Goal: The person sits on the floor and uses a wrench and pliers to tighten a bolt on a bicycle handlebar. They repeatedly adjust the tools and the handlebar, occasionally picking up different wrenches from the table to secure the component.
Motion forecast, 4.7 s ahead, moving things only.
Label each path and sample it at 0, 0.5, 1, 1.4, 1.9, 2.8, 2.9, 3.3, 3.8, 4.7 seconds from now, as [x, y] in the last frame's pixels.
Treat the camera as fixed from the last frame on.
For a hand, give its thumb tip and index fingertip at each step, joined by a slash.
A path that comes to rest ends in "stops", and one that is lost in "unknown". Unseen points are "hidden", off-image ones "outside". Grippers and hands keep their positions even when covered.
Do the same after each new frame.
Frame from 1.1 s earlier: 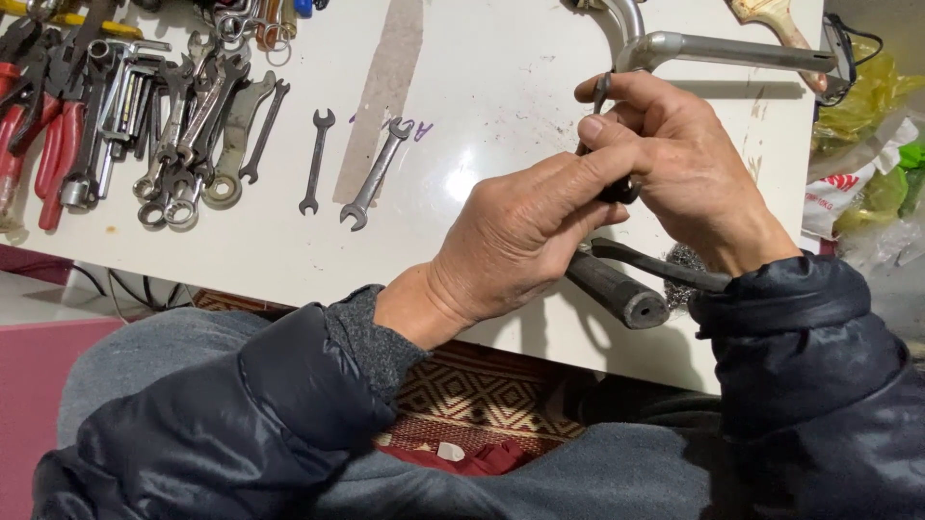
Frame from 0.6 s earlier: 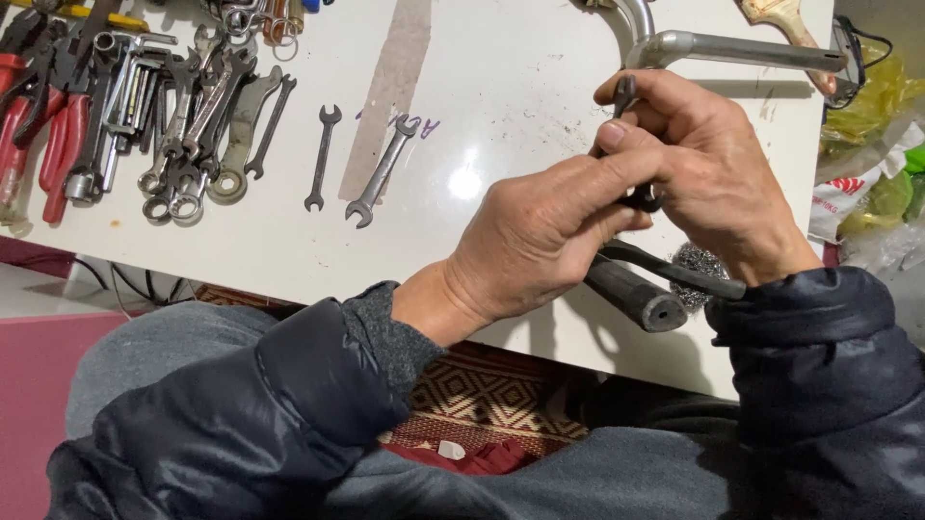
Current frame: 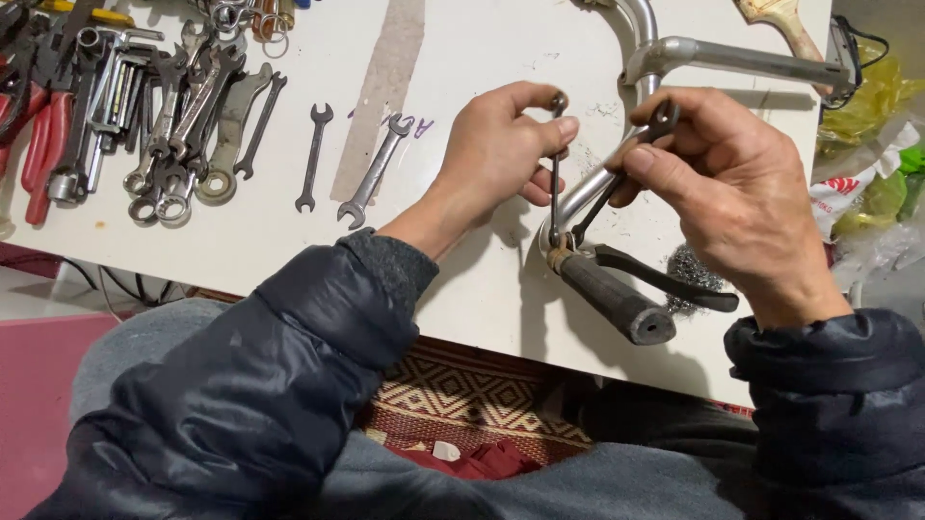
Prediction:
dark open-end wrench: [555, 169] [558, 166] [566, 162] [558, 158] [558, 160] [562, 167] [565, 167] [607, 164] [622, 167] [614, 147]
black open-end wrench: [622, 175] [622, 177] [631, 194] [638, 221] [633, 256] [624, 254] [627, 251] [659, 201] [645, 231] [639, 250]
left hand: [568, 124]/[564, 99] [573, 123]/[570, 89] [586, 127]/[598, 84] [575, 118]/[581, 79] [578, 118]/[580, 79] [584, 128]/[594, 92] [586, 128]/[598, 90] [626, 150]/[649, 102] [631, 173]/[659, 126] [622, 158]/[641, 108]
right hand: [636, 165]/[631, 111] [640, 159]/[641, 111] [646, 198]/[660, 141] [652, 250]/[662, 203] [690, 305]/[658, 270] [644, 289]/[619, 249] [639, 284]/[618, 245] [677, 221]/[675, 183] [656, 261]/[649, 225] [662, 286]/[640, 245]

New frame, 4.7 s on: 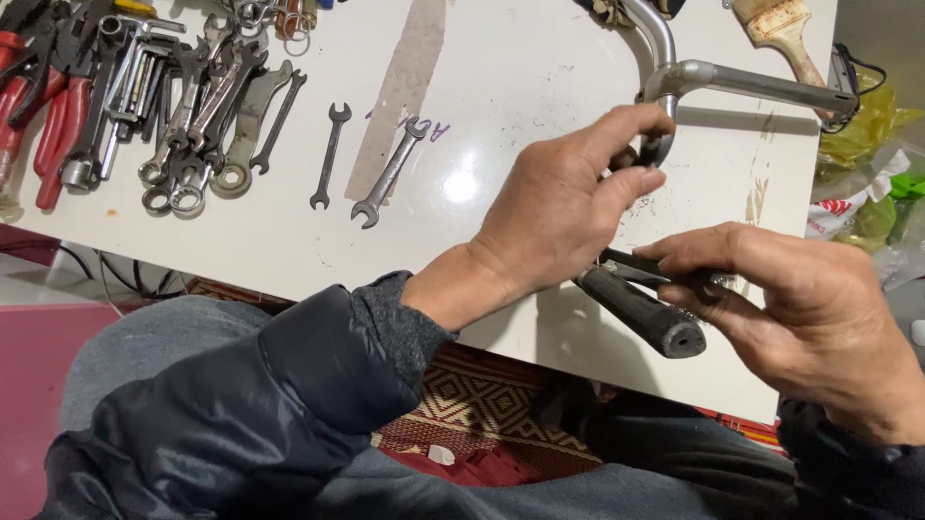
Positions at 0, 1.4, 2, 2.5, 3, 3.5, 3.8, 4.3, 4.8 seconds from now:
dark open-end wrench: [640, 166] hidden [576, 187] [622, 186] [640, 239] [651, 260] [650, 242] [621, 223] [622, 229]
black open-end wrench: [658, 269] [619, 190] [649, 217] [678, 191] [647, 176] [621, 183] [616, 179] [604, 173] [593, 178]
left hand: [648, 177]/[671, 129] [635, 306]/[662, 298] [591, 146]/[588, 117] [636, 175]/[655, 144] [634, 253]/[675, 205] [644, 259]/[683, 226] [639, 256]/[686, 214] [616, 239]/[656, 192] [612, 243]/[654, 193]
right hand: [679, 305]/[659, 264] [625, 166]/[611, 160] [671, 217]/[664, 186] [711, 165]/[701, 144] [660, 161]/[645, 152] [626, 160]/[611, 153] [616, 161]/[604, 153] [603, 167]/[589, 161] [596, 165]/[581, 130]

